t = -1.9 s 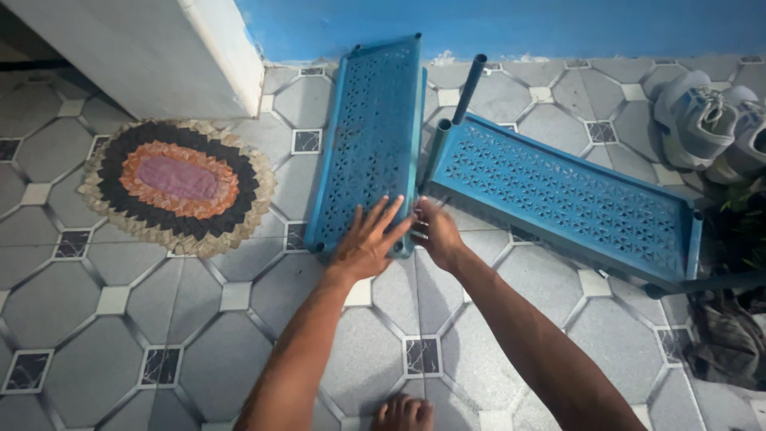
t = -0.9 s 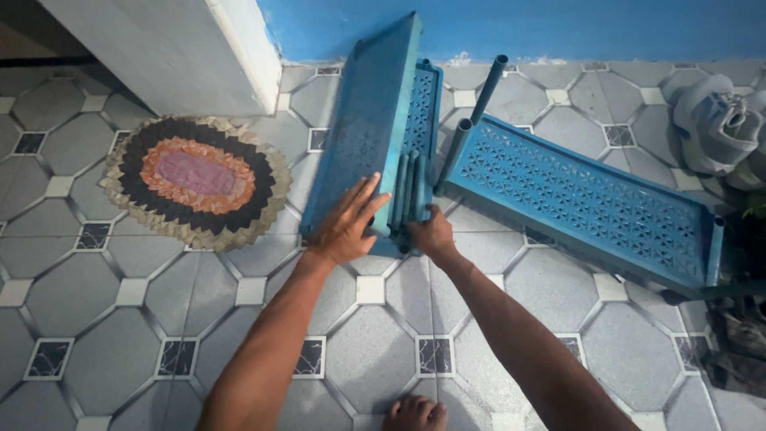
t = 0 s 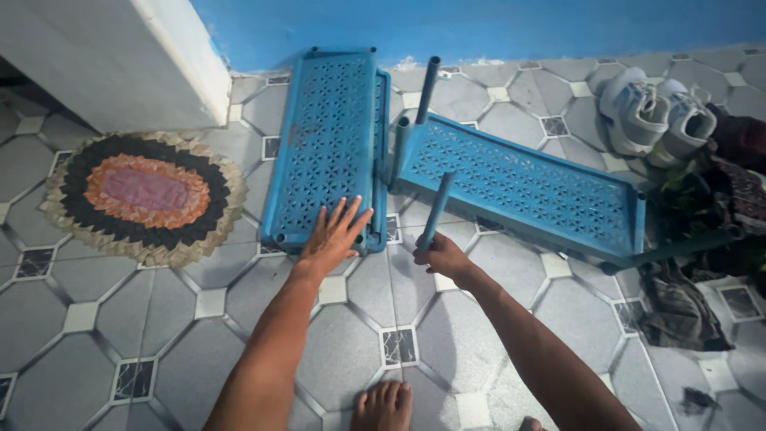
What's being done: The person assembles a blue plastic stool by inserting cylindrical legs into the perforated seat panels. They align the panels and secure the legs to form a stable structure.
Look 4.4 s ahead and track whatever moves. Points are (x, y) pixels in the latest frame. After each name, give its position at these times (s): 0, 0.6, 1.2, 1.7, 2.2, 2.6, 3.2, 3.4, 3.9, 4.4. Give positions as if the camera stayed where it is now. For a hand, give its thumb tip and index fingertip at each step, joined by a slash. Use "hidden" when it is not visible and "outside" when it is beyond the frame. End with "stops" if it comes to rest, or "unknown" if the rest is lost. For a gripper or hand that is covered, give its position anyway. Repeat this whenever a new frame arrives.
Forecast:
blue cylindrical leg: (436, 213) (467, 201) (542, 162) (624, 166) (703, 166) (691, 176) (685, 178) (689, 175) (697, 170) (680, 180)
left hand: (355, 255)/(369, 210) (408, 241)/(407, 195) (547, 178)/(537, 173) (611, 186)/(603, 174) (600, 238)/(606, 208) (595, 257)/(607, 222) (600, 259)/(615, 222) stops
right hand: (417, 255)/(417, 247) (440, 242)/(440, 234) (528, 199)/(531, 184) (620, 157)/(627, 160) (701, 159)/(710, 153) (688, 172)/(696, 169) (680, 175)/(690, 178) (682, 172)/(695, 174) (685, 164)/(699, 169) (675, 156)/(665, 177)

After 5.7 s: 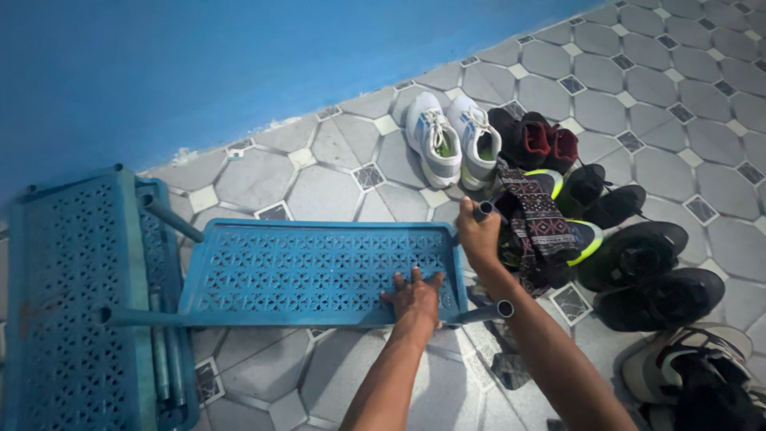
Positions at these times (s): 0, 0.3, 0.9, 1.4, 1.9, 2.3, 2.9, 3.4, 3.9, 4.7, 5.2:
blue perforated panel with upright legs: (323, 272) (323, 272) (325, 276) (316, 283) (326, 282) (329, 283) (328, 277) (324, 261) (312, 244) (316, 251) (317, 265)
blue cylindrical leg: (472, 224) (468, 221) (467, 223) (456, 231) (465, 231) (467, 231) (464, 226) (445, 187) (411, 159) (431, 184) (431, 197)
left hand: (437, 324)/(440, 271) (437, 324)/(437, 273) (375, 305)/(365, 281) (295, 308)/(279, 291) (299, 349)/(278, 309) (292, 330)/(258, 307) (268, 309)/(246, 306) (265, 306)/(262, 309) (256, 305)/(261, 301) (264, 298)/(263, 302) (217, 326)/(222, 326)
right hand: (465, 198)/(459, 216) (453, 205)/(456, 223) (487, 230)/(479, 232) (447, 241)/(450, 234) (402, 317)/(397, 335) (410, 301)/(403, 300) (414, 299)/(408, 299) (415, 274)/(414, 272) (395, 256)/(394, 248) (395, 266)/(395, 265) (322, 319)/(318, 318)

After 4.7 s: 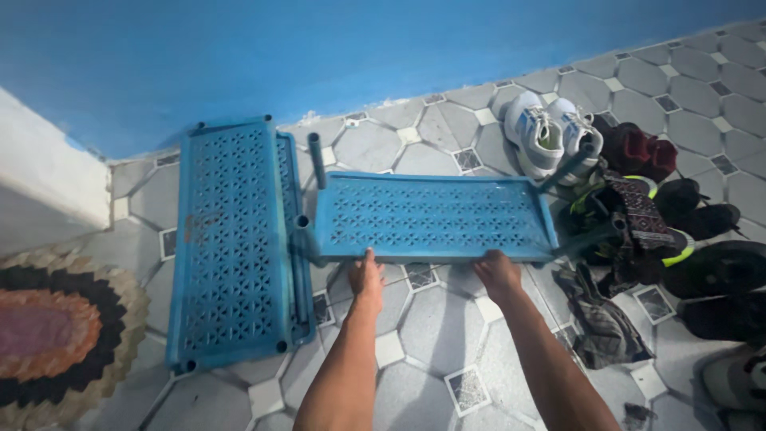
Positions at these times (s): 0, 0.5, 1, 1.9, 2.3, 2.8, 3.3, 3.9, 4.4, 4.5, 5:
blue perforated panel with rust stain: (230, 239) (230, 239) (218, 250) (168, 197) (303, 172) (419, 152) (447, 130) (494, 214) (496, 189) (506, 174) (540, 141)
blue perforated panel with upright legs: (431, 217) (428, 242) stops
left hand: (370, 252)/(365, 257) (335, 264)/(336, 266) (272, 271)/(275, 270) (157, 218)/(144, 206) (219, 171)/(168, 190) (359, 184)/(358, 170) (408, 160)/(401, 147) (443, 182)/(445, 179) (472, 182)/(443, 130) (502, 202)/(477, 139) (450, 197)/(502, 167)
right hand: (491, 249)/(490, 249) (421, 280)/(415, 280) (271, 332)/(270, 318) (230, 317)/(238, 292) (408, 264)/(402, 235) (586, 189)/(557, 194) (667, 185)/(597, 173) (617, 195)/(560, 188) (540, 215)/(543, 189) (535, 211)/(543, 186) (564, 176)/(561, 168)

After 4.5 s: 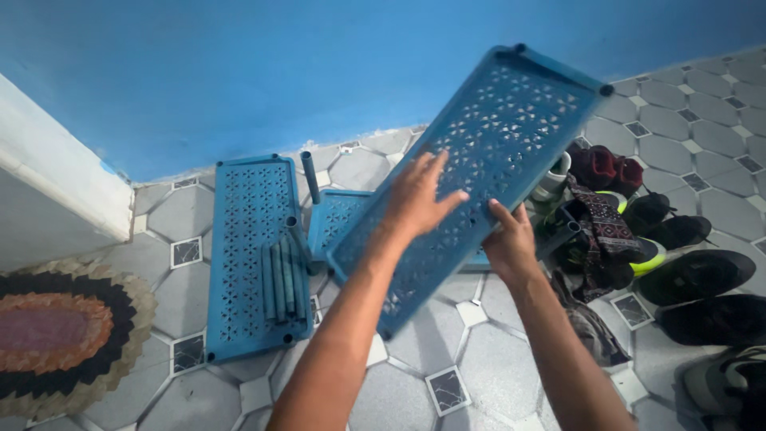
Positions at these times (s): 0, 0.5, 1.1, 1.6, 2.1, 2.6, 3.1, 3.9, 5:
blue perforated panel with rust stain: (473, 180) (498, 151) (459, 164) (462, 165) (464, 169) (463, 170) (460, 170) (456, 168) (450, 175)
left hand: (466, 198)/(443, 148) (424, 196)/(464, 169) (408, 220)/(399, 174) (276, 179)/(267, 177) (281, 203)/(294, 221) (279, 204)/(294, 212) (280, 206)/(294, 221) (283, 203)/(296, 211) (280, 209)/(295, 214)
right hand: (494, 205)/(501, 185) (515, 176)/(514, 170) (472, 184)/(464, 184) (466, 187)/(459, 187) (466, 191)/(461, 192) (465, 194)/(459, 195) (462, 195)/(456, 196) (460, 196)/(454, 197) (457, 204)/(453, 208)

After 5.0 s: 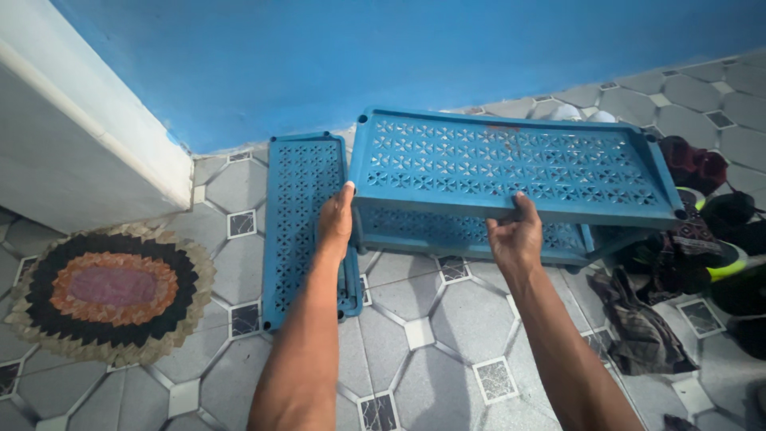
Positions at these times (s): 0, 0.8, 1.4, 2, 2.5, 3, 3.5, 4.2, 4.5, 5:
blue perforated panel with rust stain: (512, 165) (508, 161) (508, 162) (506, 163) (498, 164) (494, 153) (489, 159) (488, 178) (493, 177) (503, 164)
left hand: (347, 187)/(357, 194) (345, 180)/(356, 193) (339, 176)/(342, 184) (348, 154)/(343, 150) (349, 136)/(346, 131) (368, 117)/(362, 107) (357, 130)/(349, 117) (361, 140)/(352, 117) (366, 150)/(357, 120) (354, 147)/(343, 125)
right hand: (521, 193)/(516, 197) (555, 193)/(542, 198) (551, 196)/(531, 202) (438, 203)/(429, 205) (407, 149)/(402, 143) (399, 138)/(398, 126) (391, 135)/(389, 118) (389, 130)/(385, 115) (385, 145)/(380, 122) (395, 151)/(394, 127)

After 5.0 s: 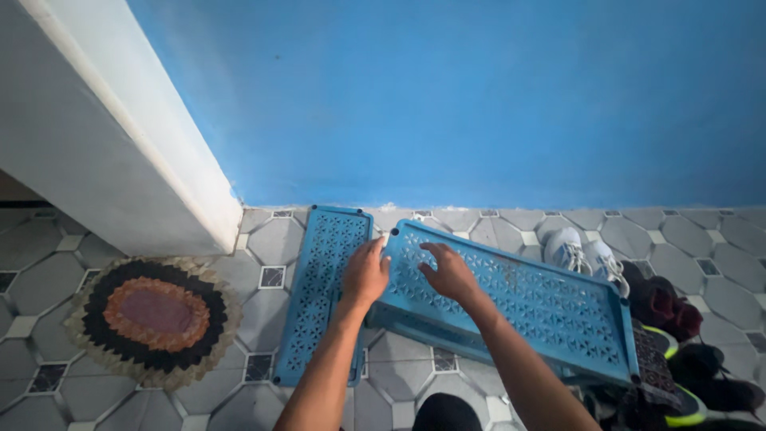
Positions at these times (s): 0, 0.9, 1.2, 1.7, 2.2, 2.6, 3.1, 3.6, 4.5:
left hand: (388, 256)/(382, 236) (411, 303)/(412, 281) (402, 259)/(402, 237) (386, 239)/(390, 222) (403, 244)/(407, 233) (407, 241)/(407, 235) (408, 243)/(411, 234) (408, 246)/(411, 237) (410, 248)/(410, 242)
right hand: (419, 264)/(422, 244) (447, 330)/(459, 295) (437, 279)/(451, 251) (426, 235)/(426, 214) (403, 224)/(419, 218) (406, 228)/(420, 223) (409, 230)/(421, 223) stops

